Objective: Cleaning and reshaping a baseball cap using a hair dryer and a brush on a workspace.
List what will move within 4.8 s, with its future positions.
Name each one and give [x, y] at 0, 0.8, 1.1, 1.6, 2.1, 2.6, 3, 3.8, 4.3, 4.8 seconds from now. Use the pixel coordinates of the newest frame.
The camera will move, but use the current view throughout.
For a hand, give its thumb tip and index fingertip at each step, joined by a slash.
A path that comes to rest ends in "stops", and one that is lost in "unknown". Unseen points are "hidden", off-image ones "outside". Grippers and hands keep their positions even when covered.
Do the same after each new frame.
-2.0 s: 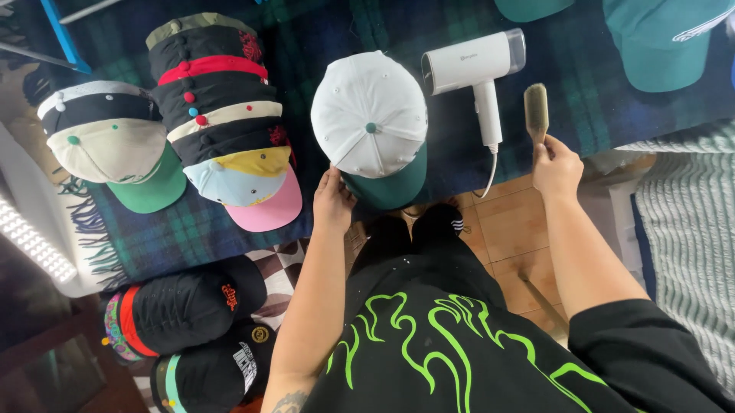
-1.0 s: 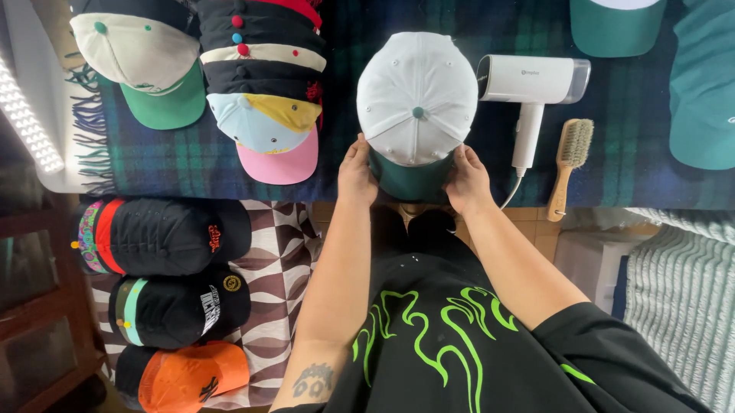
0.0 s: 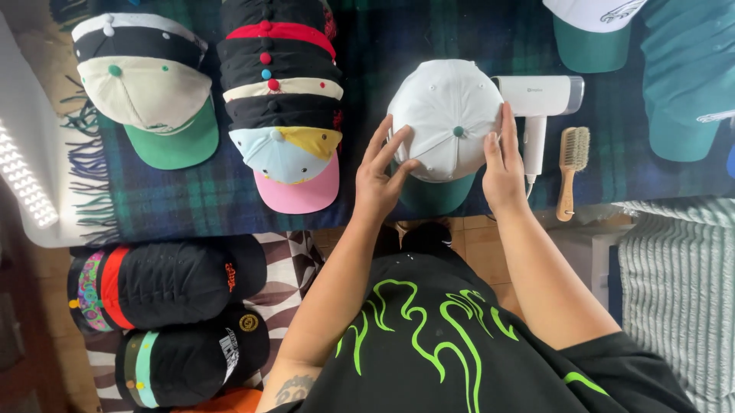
white cap with green brim: [443, 133] [446, 132] [440, 133] [452, 131] [483, 123] [476, 123] [476, 123] [464, 121] [477, 133] [454, 146]
white hair dryer: [537, 99] [537, 99] [523, 98] [567, 75] [540, 89] [537, 41] [544, 45] [543, 48] [487, 50] [430, 65]
left hand: [419, 161]/[406, 128] [408, 80]/[406, 72] [399, 165]/[388, 148] [460, 185]/[406, 172] [491, 123]/[450, 90] [503, 132]/[446, 88] [506, 132]/[447, 90] [503, 130]/[446, 94] [479, 137]/[430, 121] [436, 179]/[403, 153]
right hand: [492, 134]/[509, 105] [515, 104]/[503, 99] [517, 159]/[539, 128] [556, 129]/[570, 101] [550, 142]/[556, 108] [563, 99]/[562, 57] [575, 104]/[573, 60] [605, 104]/[583, 51] [552, 106]/[528, 45] [514, 100]/[467, 43]

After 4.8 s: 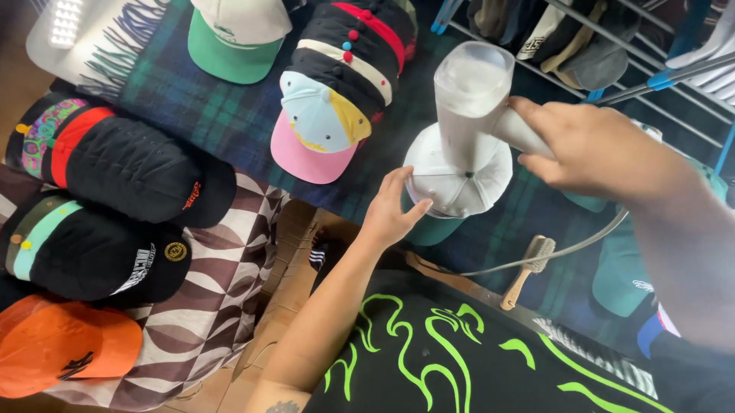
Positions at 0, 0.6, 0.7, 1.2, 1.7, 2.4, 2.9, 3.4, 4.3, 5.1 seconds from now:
white cap with green brim: [456, 184] [447, 184] [446, 181] [436, 199] [444, 171] [453, 175] [454, 176] [453, 178] [445, 175] [442, 168]
white hair dryer: [475, 106] [425, 101] [403, 97] [347, 154] [407, 86] [514, 76] [565, 163] [554, 176] [552, 173] [472, 253]
left hand: [428, 201]/[411, 169] [403, 216]/[392, 187] [400, 220]/[391, 187] [395, 227]/[391, 193] [391, 222]/[389, 192] [402, 214]/[385, 189] [417, 211]/[386, 183] [417, 211]/[386, 188] [414, 209]/[383, 185] [404, 232]/[385, 198]
right hand: [525, 160]/[512, 102] [483, 139]/[462, 93] [463, 129]/[439, 89] [367, 141]/[368, 142] [443, 82]/[421, 56] [564, 117]/[559, 65] [562, 213]/[578, 181] [551, 221]/[557, 198] [539, 217]/[543, 202] [414, 270]/[437, 263]

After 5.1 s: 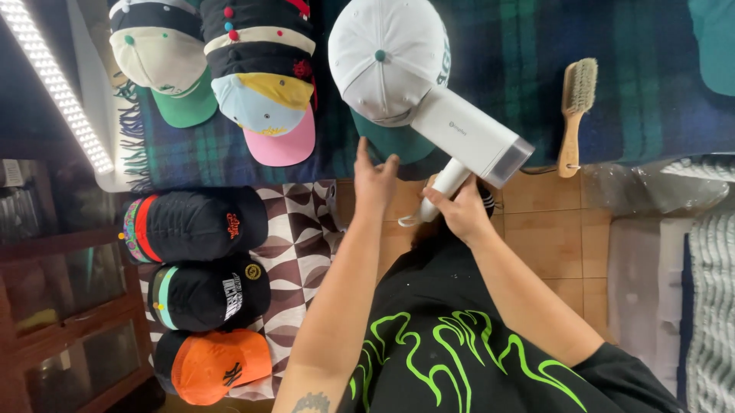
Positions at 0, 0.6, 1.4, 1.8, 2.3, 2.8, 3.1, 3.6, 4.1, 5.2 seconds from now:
white cap with green brim: [388, 71] [389, 64] [389, 64] [388, 81] [384, 84] [386, 81] [394, 84] [400, 81] [386, 79] [385, 85]
white hair dryer: [469, 138] [427, 159] [373, 163] [321, 135] [334, 151] [335, 155] [323, 148] [336, 162] [363, 179] [438, 164]
left hand: [397, 158]/[365, 138] [432, 199]/[393, 153] [394, 181]/[385, 170] [344, 149]/[343, 146] [355, 166]/[351, 162] [358, 175]/[354, 168] [344, 170]/[342, 173] [359, 179]/[357, 179] [383, 192]/[384, 193] [468, 187]/[407, 177]
right hand: [418, 189]/[446, 169] [379, 198]/[386, 181] [399, 127]/[394, 127] [353, 53]/[337, 31] [348, 58]/[337, 30] [354, 50]/[343, 18] [355, 38]/[347, 9] [360, 34]/[366, 6] [357, 53]/[339, 23] [356, 56]/[344, 30]

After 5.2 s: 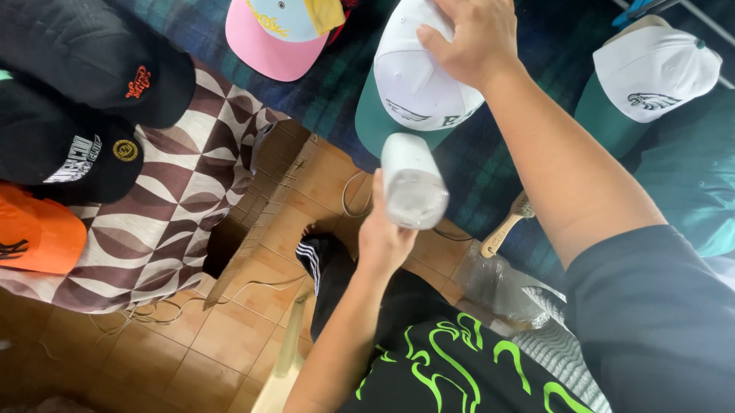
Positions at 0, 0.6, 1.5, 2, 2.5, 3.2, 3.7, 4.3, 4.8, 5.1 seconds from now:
white cap with green brim: [418, 76] [417, 80] [422, 80] [421, 80] [423, 81] [428, 90] [434, 95] [436, 89] [437, 82] [438, 78]
white hair dryer: [412, 180] [468, 180] [417, 185] [471, 175] [433, 185] [313, 78] [319, 73] [336, 104] [388, 166] [408, 179]
left hand: [422, 217]/[377, 171] [457, 211]/[440, 167] [412, 221]/[389, 172] [448, 207]/[453, 161] [418, 217]/[409, 172] [331, 117]/[326, 111] [330, 109]/[328, 104] [354, 143]/[352, 138] [420, 191]/[422, 198] [443, 208]/[439, 204]
right hand: [419, 27]/outside [421, 25]/[429, 0] [424, 21]/outside [424, 20]/[437, 0] [424, 19]/outside [433, 24]/[453, 14] [437, 35]/[463, 31] [435, 27]/[458, 15] unknown

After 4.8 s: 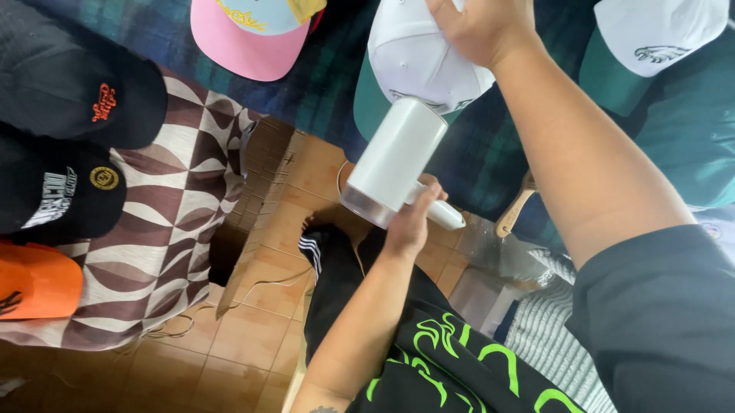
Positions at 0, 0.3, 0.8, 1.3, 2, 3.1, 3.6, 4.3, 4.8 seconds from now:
white cap with green brim: [435, 61] [436, 57] [439, 49] [439, 49] [439, 49] [461, 23] [486, 39] [593, 161] [636, 224]
white hair dryer: [396, 163] [418, 172] [507, 152] [535, 91] [536, 103] [562, 90] stops
left hand: [435, 186]/[437, 191] [459, 199]/[454, 194] [514, 190]/[472, 141] [528, 135]/[512, 78] [455, 96]/[462, 66] outside outside [562, 114]/[558, 96] [655, 147]/[606, 171]

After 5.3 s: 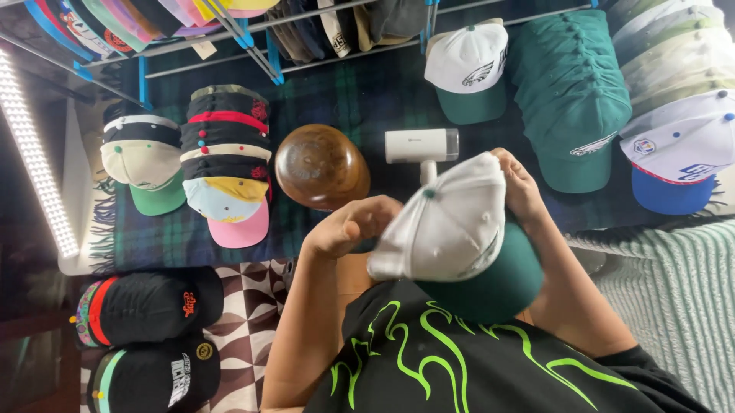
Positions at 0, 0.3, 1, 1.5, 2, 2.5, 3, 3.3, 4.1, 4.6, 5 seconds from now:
white cap with green brim: [459, 235] [415, 246] [388, 161] [528, 51] [548, 60] [557, 57] [565, 30] outside outside outside outside
left hand: [353, 228]/[400, 217] [373, 239]/[374, 247] [341, 156]/[361, 138] [477, 134]/[482, 87] [549, 46]/[565, 42] [597, 29]/outside outside [538, 14]/[534, 10] [478, 76]/[458, 91] [483, 95]/[460, 112] [474, 96]/[467, 95]
right hand: [507, 162]/[489, 167] [456, 163]/[435, 163] [425, 157]/[438, 166] [567, 54]/[569, 66] [571, 64]/[559, 57] [565, 70]/[554, 63] [583, 30]/[575, 31] outside outside outside outside

